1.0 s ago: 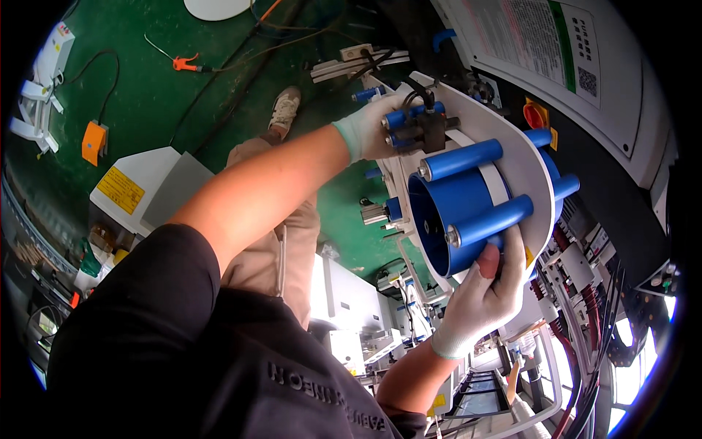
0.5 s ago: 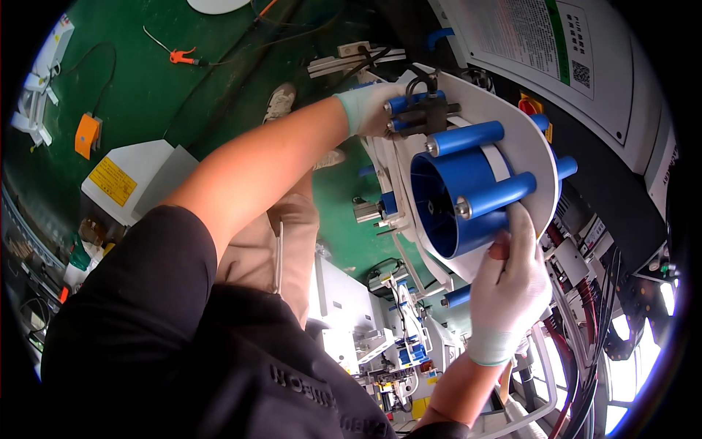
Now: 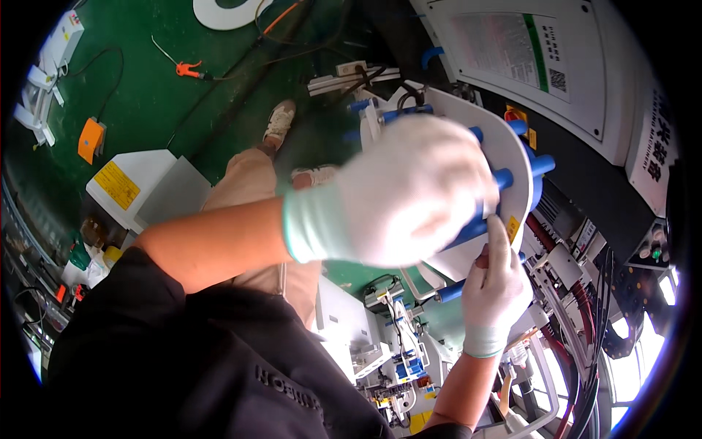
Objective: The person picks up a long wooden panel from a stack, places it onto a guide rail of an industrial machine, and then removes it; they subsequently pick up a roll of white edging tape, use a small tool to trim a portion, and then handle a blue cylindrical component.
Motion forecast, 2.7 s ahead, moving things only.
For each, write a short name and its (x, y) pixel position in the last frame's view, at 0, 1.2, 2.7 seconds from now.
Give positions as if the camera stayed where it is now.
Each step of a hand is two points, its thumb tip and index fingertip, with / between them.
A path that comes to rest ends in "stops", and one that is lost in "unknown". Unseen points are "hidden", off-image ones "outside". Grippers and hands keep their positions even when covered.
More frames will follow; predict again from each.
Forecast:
left hand: (459, 202)/(490, 194) (465, 249)/(521, 246) (432, 248)/(447, 248)
right hand: (491, 259)/(496, 219) (486, 320)/(495, 310) (169, 172)/(171, 159)

